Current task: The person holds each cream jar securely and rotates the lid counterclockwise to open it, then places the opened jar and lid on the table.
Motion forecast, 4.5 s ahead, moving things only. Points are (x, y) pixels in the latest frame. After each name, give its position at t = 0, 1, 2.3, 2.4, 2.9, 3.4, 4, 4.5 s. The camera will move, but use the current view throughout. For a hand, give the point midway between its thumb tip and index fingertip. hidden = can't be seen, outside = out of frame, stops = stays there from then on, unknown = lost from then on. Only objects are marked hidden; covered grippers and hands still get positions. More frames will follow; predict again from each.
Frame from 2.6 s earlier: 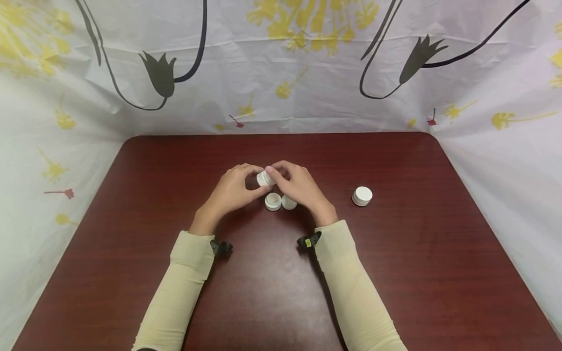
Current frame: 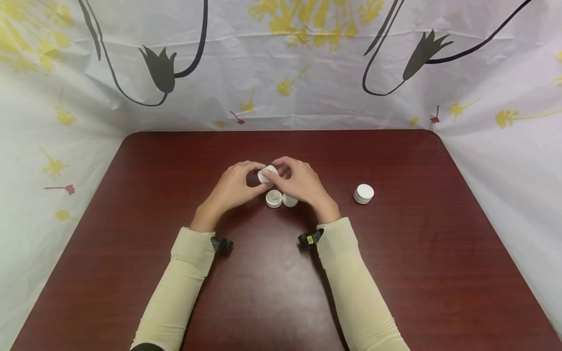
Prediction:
small white cream jar: (263, 177) (263, 178) (264, 178) (263, 178) (261, 177) (262, 180) (265, 203) (274, 218)
white round jar lid: (270, 173) (271, 173) (272, 174) (271, 173) (273, 172) (276, 174) (287, 199) (291, 216)
left hand: (274, 177) (273, 177) (275, 176) (273, 176) (272, 177) (268, 180) (272, 206) (280, 219)
right hand: (273, 171) (274, 173) (272, 173) (272, 171) (273, 169) (277, 175) (290, 199) (294, 219)

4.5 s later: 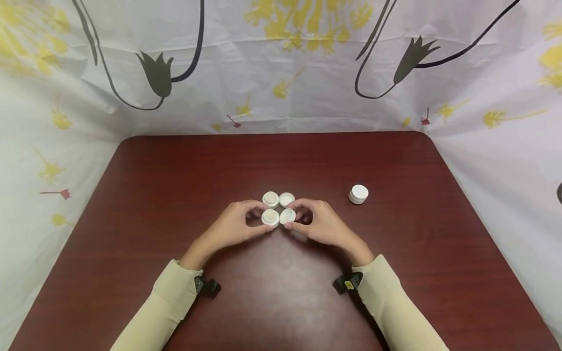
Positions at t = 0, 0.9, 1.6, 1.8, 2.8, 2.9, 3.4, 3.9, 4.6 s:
small white cream jar: (357, 197) (357, 197) (357, 197) (354, 197) (340, 195) (331, 191) (286, 187) (278, 189) (273, 186)
white round jar lid: (359, 192) (359, 192) (359, 192) (359, 192) (344, 190) (335, 187) (291, 183) (283, 184) (278, 181)
left hand: (277, 220) (277, 221) (274, 220) (272, 212) (281, 181) (280, 182) (284, 187) stops
right hand: (290, 219) (293, 222) (304, 209) (324, 193) (345, 191) (336, 187) (292, 184) (284, 186) (283, 181)

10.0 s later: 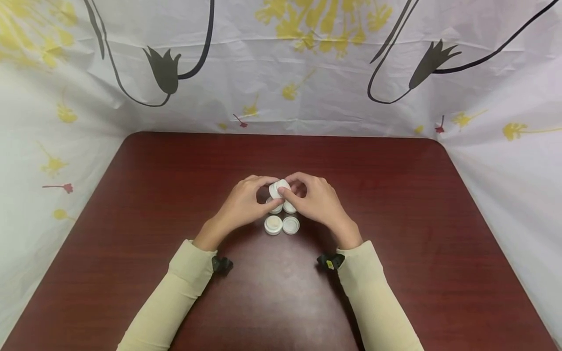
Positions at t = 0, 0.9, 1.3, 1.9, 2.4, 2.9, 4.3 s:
small white cream jar: (276, 192) (276, 192) (276, 194) (275, 193) (276, 194) (274, 194) (273, 241)
white round jar lid: (282, 187) (282, 187) (283, 189) (282, 188) (283, 189) (282, 189) (294, 240)
left hand: (286, 191) (286, 192) (287, 193) (285, 192) (286, 192) (284, 191) (280, 242)
right hand: (286, 187) (286, 185) (285, 189) (286, 188) (285, 189) (285, 189) (298, 242)

